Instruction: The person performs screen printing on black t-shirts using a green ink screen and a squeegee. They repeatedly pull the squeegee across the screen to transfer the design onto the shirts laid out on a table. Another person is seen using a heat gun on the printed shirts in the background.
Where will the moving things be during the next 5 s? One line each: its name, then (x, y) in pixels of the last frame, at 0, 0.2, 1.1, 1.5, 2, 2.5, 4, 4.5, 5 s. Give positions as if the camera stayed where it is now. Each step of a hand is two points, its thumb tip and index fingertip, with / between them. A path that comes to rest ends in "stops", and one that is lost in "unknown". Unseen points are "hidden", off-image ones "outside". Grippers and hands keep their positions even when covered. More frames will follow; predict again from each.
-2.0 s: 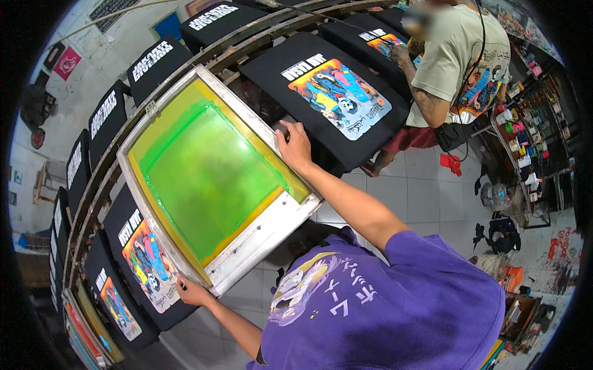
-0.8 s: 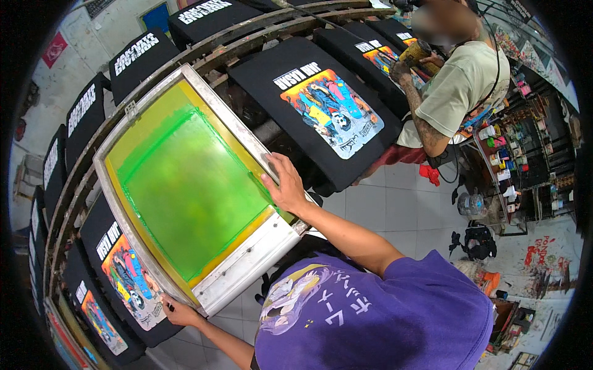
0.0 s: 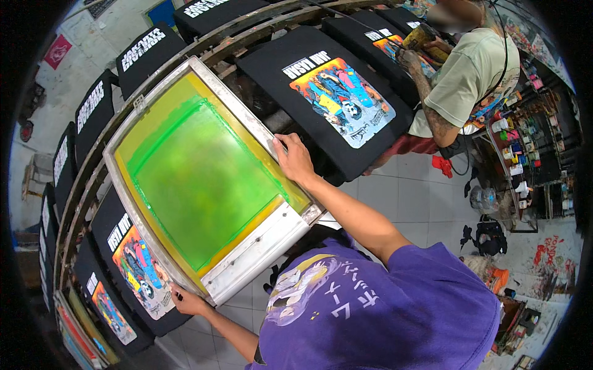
green screen printing frame: (204, 179) (203, 180) (197, 186) (193, 190) (194, 189) (195, 188) (195, 186) (194, 185) (196, 179)
right hand: (275, 143)/(279, 136) (274, 142)/(277, 137) (278, 140)/(281, 137) (279, 138)/(281, 135) (283, 131)/(287, 127) (284, 131)/(288, 128) (284, 131)/(287, 130) (284, 134)/(287, 131) (281, 138)/(284, 136)

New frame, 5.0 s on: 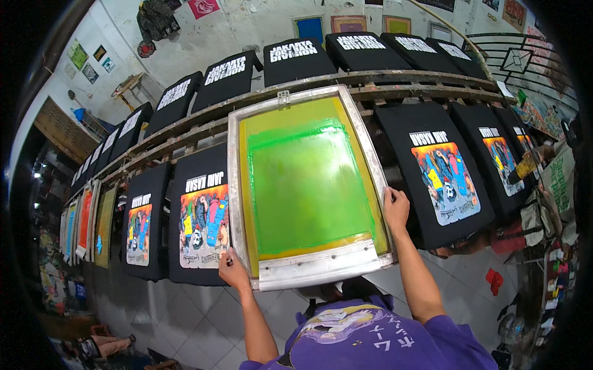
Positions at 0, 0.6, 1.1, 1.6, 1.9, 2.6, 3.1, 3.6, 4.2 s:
green screen printing frame: (306, 183) (302, 187) (306, 186) (310, 199) (366, 197) (420, 229) (425, 265) (432, 253) (445, 271)
aluminum squeegee: (319, 267) (319, 267) (319, 267) (332, 265) (392, 286) (419, 318) (415, 335) (419, 318) (423, 325)
left hand: (230, 248)/(230, 254) (232, 247)/(232, 251) (241, 240)/(235, 246) (247, 240)/(240, 251) (306, 258)/(288, 249) (355, 286)/(329, 267) (368, 318)/(349, 303) (375, 298)/(361, 287) (392, 291)/(377, 286)
right hand: (388, 188)/(390, 188) (390, 186)/(392, 187) (385, 182)/(392, 187) (405, 168)/(405, 183) (475, 184)/(468, 188) (509, 240)/(497, 241) (495, 261)/(481, 259) (493, 252)/(484, 251) (497, 278)/(486, 290)

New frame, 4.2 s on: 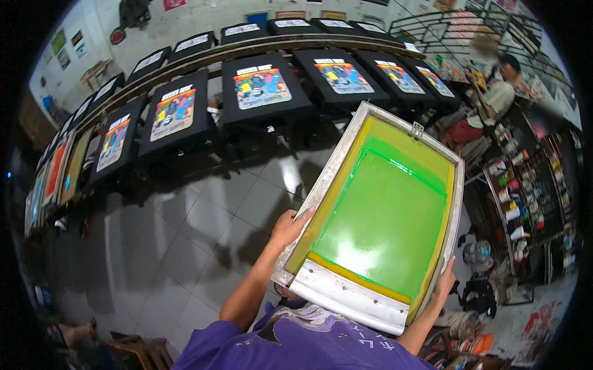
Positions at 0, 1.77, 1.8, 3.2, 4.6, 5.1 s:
green screen printing frame: (382, 217) (385, 164) (383, 161) (320, 113) (325, 118) (334, 99)
aluminum squeegee: (349, 296) (383, 226) (382, 221) (349, 139) (349, 137) (347, 129)
left hand: (311, 210)/(299, 218) (335, 154)/(330, 166) (332, 150)/(328, 163) (281, 105)/(284, 123) (288, 110)/(285, 116) (341, 100)/(332, 93)
right hand: (455, 256)/(441, 276) (457, 183)/(449, 193) (455, 177)/(448, 187) (380, 95)/(381, 105) (381, 117)/(378, 112) (382, 110)/(378, 107)

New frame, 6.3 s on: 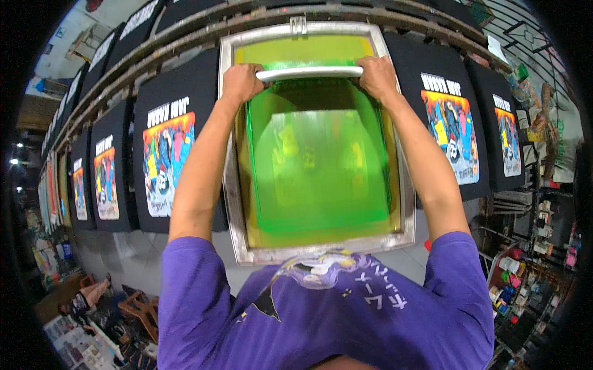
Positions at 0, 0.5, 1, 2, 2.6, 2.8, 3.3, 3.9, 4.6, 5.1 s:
aluminum squeegee: (309, 74) (327, 234) (327, 228) (321, 145) (328, 226) (325, 180) (307, 63) (332, 236) (329, 238) (330, 244)
left hand: (265, 81)/(260, 73) (280, 247)/(284, 233) (279, 242)/(283, 226) (266, 158)/(264, 142) (279, 239)/(285, 223) (270, 197)/(280, 177) (264, 79)/(256, 62) (295, 261)/(289, 247) (238, 225)/(247, 230) (231, 201)/(242, 210)
right hand: (364, 72)/(360, 68) (382, 232)/(378, 224) (380, 224)/(379, 216) (384, 150)/(380, 136) (381, 222)/(378, 212) (382, 177)/(376, 167) (360, 70)/(363, 53) (384, 245)/(375, 231) (423, 190)/(422, 191) (433, 155)/(422, 161)

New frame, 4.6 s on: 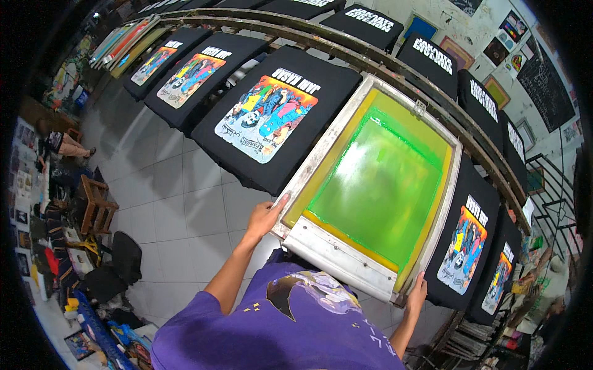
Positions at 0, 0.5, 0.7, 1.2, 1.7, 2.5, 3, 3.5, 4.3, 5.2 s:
green screen printing frame: (375, 190) (377, 191) (390, 198) (414, 279) (371, 368) outside outside outside (345, 312) (285, 133)
aluminum squeegee: (340, 258) (342, 261) (343, 276) (338, 332) outside outside (208, 347) (217, 343) (257, 321) (227, 192)
left hand: (286, 196)/(279, 208) (305, 172)/(297, 189) (315, 183)/(306, 195) (365, 255)/(349, 242) (342, 342)/(337, 321) outside/(279, 353) (218, 341)/(232, 318) (232, 350)/(250, 325) (285, 258)/(285, 247) (193, 113)/(192, 130)
right hand: (423, 271)/(417, 275) (445, 249)/(433, 252) (448, 263)/(436, 265) (435, 364)/(423, 359) outside outside outside outside outside (334, 167)/(333, 183)

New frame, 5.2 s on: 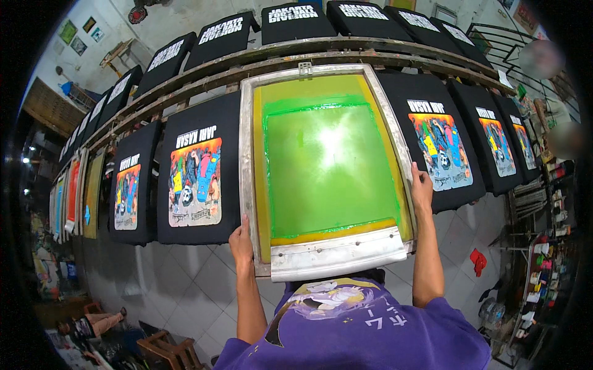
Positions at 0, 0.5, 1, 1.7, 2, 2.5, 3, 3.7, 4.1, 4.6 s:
aluminum squeegee: (338, 255) (334, 255) (326, 252) (334, 236) (320, 126) (336, 210) (341, 253) (340, 230) (339, 239) (317, 105)
left hand: (243, 216)/(252, 233) (249, 216)/(252, 222) (244, 218)/(239, 214) (284, 248)/(294, 229) (273, 133)/(277, 121) (283, 214)/(291, 197) (295, 256)/(301, 242) (288, 239)/(298, 221) (291, 232)/(298, 223) (287, 116)/(277, 109)
right hand: (414, 165)/(412, 176) (407, 167)/(409, 173) (369, 258)/(371, 249) (385, 226)/(383, 222) (371, 116)/(363, 112) (384, 196)/(382, 190) (391, 237)/(388, 233) (391, 212)/(387, 210) (386, 221)/(384, 216) (356, 107)/(357, 96)

